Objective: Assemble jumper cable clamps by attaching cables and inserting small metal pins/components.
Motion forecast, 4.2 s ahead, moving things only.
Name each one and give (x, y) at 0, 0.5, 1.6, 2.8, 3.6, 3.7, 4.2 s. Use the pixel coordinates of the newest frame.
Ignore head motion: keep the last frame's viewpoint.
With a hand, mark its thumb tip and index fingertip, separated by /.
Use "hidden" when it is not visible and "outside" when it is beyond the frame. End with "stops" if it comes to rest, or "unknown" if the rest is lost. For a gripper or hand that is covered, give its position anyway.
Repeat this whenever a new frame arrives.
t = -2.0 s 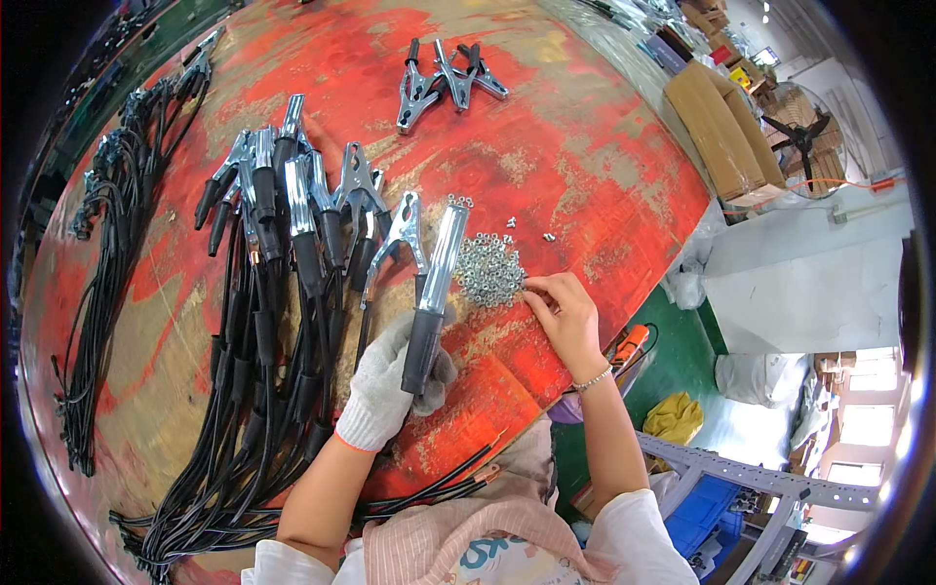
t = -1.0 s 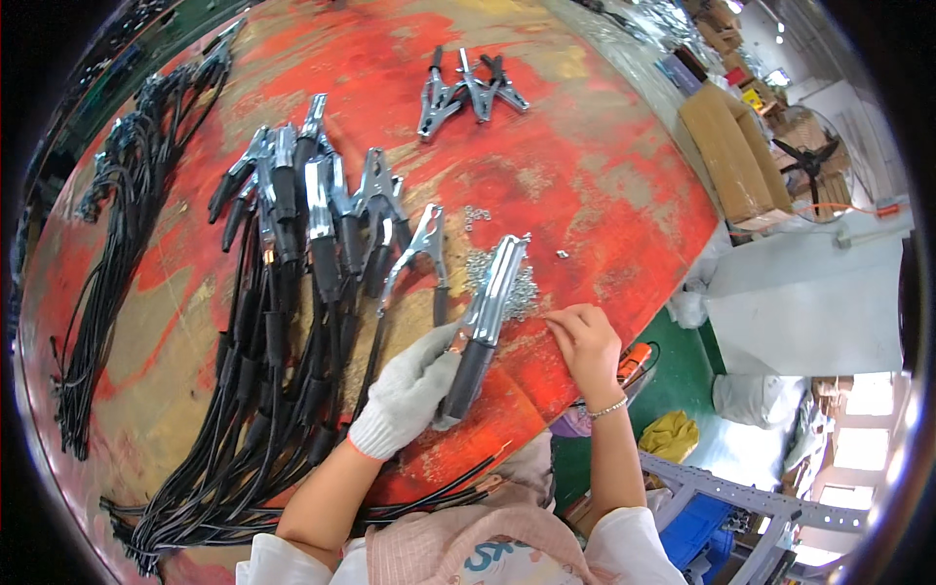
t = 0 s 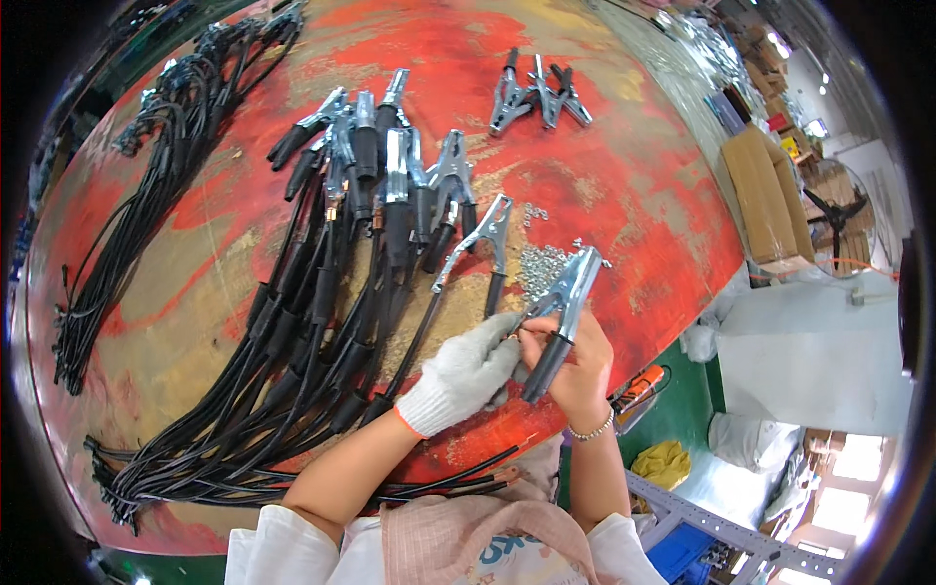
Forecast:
silver clamp with black grip: (565, 310) (567, 312) (555, 301) (458, 232) stops
silver clamp with black grip: (548, 97) (548, 97) (548, 97) (665, 337) (617, 406) (621, 402) (614, 413)
black cable with copper lug: (363, 424) (362, 427) (348, 418) (379, 410) stops
black cable with copper lug: (461, 474) (461, 474) (461, 474) (461, 474) (369, 497) (368, 497) (468, 413)
left hand: (512, 344)/(518, 321) (511, 345)/(514, 321) (498, 336)/(498, 308) (423, 307)/(425, 254) (501, 458)/(484, 447) (508, 459)/(487, 452) (479, 408)/(471, 407)
right hand: (522, 335)/(533, 324) (522, 336)/(536, 327) (547, 352)/(558, 350) (637, 355)/(643, 326) (622, 423)/(612, 397) (626, 420)/(612, 393) (633, 414)/(622, 383)

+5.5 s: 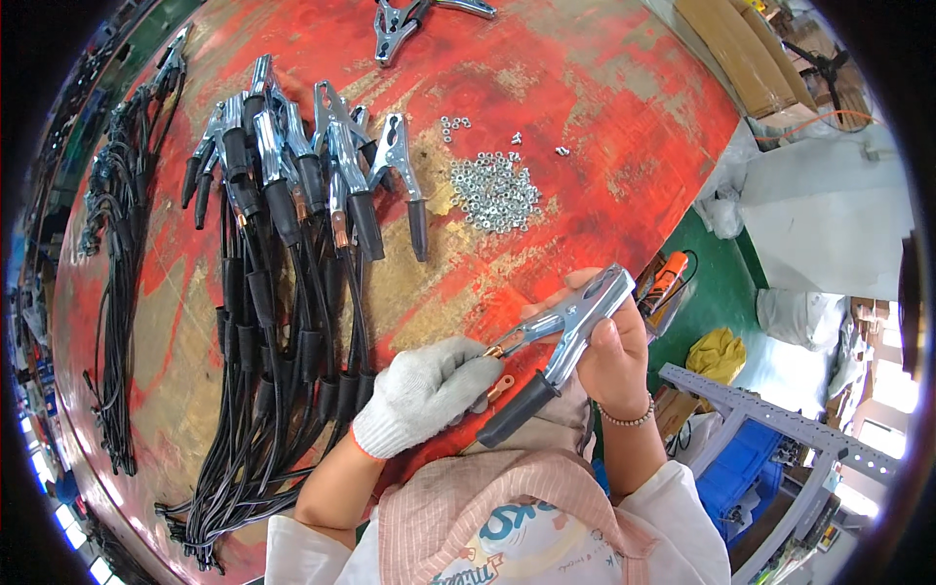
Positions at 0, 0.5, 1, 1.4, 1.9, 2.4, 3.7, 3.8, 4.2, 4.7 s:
silver clamp with black grip: (567, 336) (570, 336) (499, 275) (468, 267) (501, 295) (517, 310) (474, 266) stops
black cable with copper lug: (475, 361) (478, 361) (450, 322) (432, 323) (455, 334) (453, 336) (442, 312) (444, 307) (449, 303) (438, 298)
small metal screw: hidden hidden (527, 193) (522, 172) (507, 239) (487, 326) hidden hidden hidden hidden
left hand: (491, 365)/(489, 370) (488, 367)/(489, 347) (453, 318)/(471, 316) (443, 318)/(462, 317) (460, 344)/(473, 327) (463, 337)/(470, 305) (450, 320)/(451, 283) (449, 318)/(449, 281) (458, 316)/(461, 282) (454, 305)/(448, 275)
right hand: (603, 322)/(570, 274) (606, 331)/(572, 280) (579, 205)/(552, 189) (534, 178)/(535, 173) (518, 238)/(515, 234) (519, 312)/(494, 304) (463, 304)/(466, 290) (462, 303)/(465, 288) (462, 305)/(469, 292) (456, 296)/(465, 283)

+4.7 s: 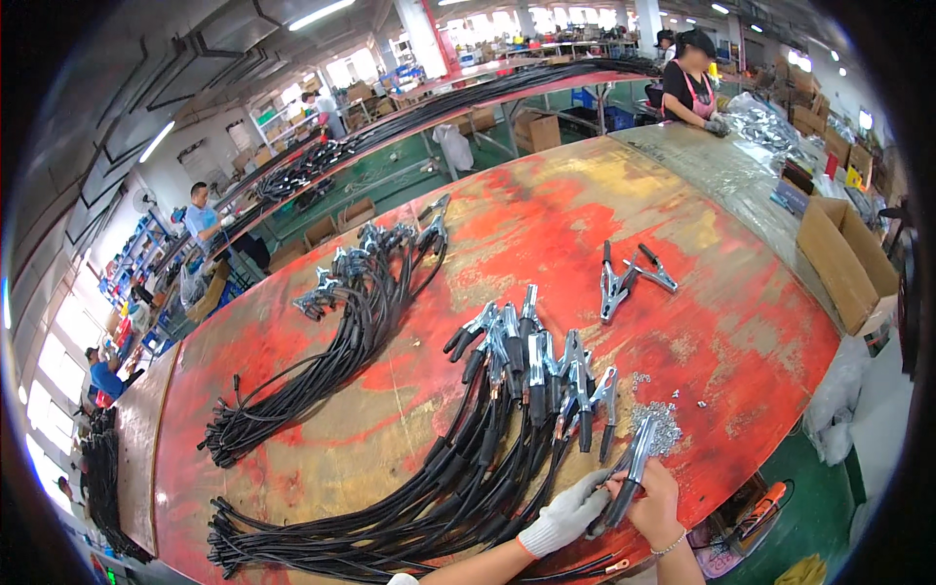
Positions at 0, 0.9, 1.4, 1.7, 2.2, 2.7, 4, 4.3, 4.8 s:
silver clamp with black grip: (635, 465) (621, 470) (620, 471) (619, 470) (634, 468) (592, 452) (573, 433) stops
silver clamp with black grip: (657, 272) (657, 272) (657, 272) (657, 272) (657, 272) (657, 272) (750, 423) (732, 481) (705, 500)
black cable with copper lug: (600, 486) hidden hidden hidden (596, 491) (564, 476) (540, 504) stops
black cable with copper lug: (573, 567) (573, 567) (573, 567) (573, 567) (573, 567) (573, 567) (573, 567) (480, 575) (541, 556)
left hand: (607, 492)/(608, 475) (596, 490)/(605, 477) (594, 490)/(604, 479) (598, 487)/(606, 475) (598, 498)/(605, 478) (559, 485)/(558, 464) (538, 479)/(530, 459) (594, 556)/(589, 538) (609, 501)/(604, 505)
right hand: (612, 486)/(621, 478) (604, 489)/(614, 475) (614, 494)/(620, 484) (615, 500)/(623, 487) (618, 509)/(626, 497) (666, 433)/(665, 419) (746, 433)/(742, 410) (730, 503)/(731, 474) (718, 514)/(722, 488)

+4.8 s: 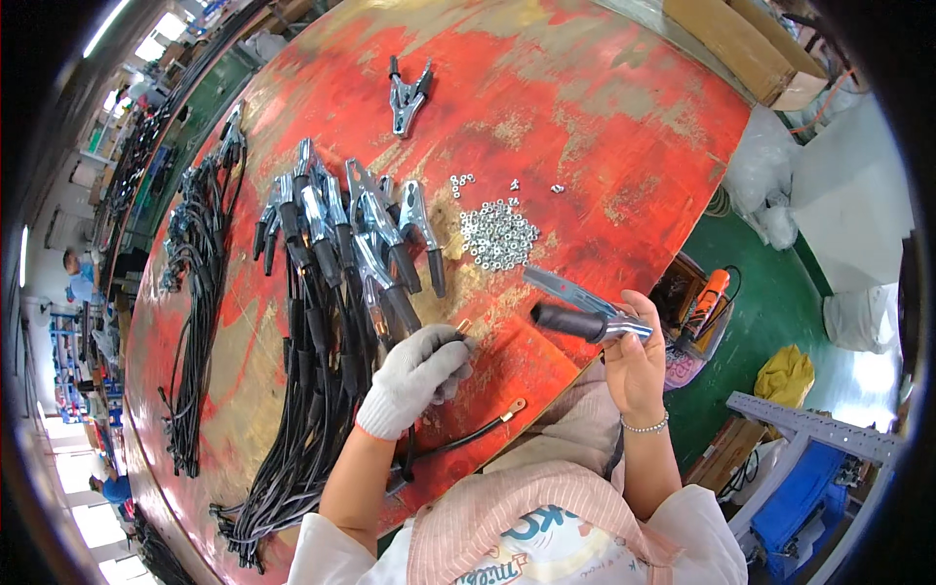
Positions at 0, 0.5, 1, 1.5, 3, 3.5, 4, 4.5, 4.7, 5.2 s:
silver clamp with black grip: (597, 317) (559, 337) (552, 352) (554, 356) (531, 327) (537, 337) (552, 336) (411, 272) (448, 272) (468, 275)
black cable with copper lug: (409, 439) (482, 356) (488, 365) (492, 365) (482, 345) (484, 353) (488, 351) (406, 305) (434, 311) (443, 314)
small metal nut: hidden hidden hidden hidden hidden hidden hidden (533, 263) (533, 263) (446, 303)
left hand: (463, 346)/(467, 350) (493, 366)/(493, 380) (495, 371)/(502, 355) (492, 372)/(499, 362) (481, 357)/(493, 349) (485, 361)/(494, 373) (482, 358)/(490, 320) (418, 312)/(433, 294) (433, 317)/(445, 294) (448, 324)/(448, 294)
right hand: (630, 332)/(627, 293) (592, 328)/(580, 300) (579, 351)/(565, 308) (572, 353)/(564, 310) (512, 332)/(513, 322) (515, 336)/(511, 329) (536, 337)/(525, 335) (538, 268)/(546, 262) (540, 267)/(545, 258) (459, 310)/(451, 296)

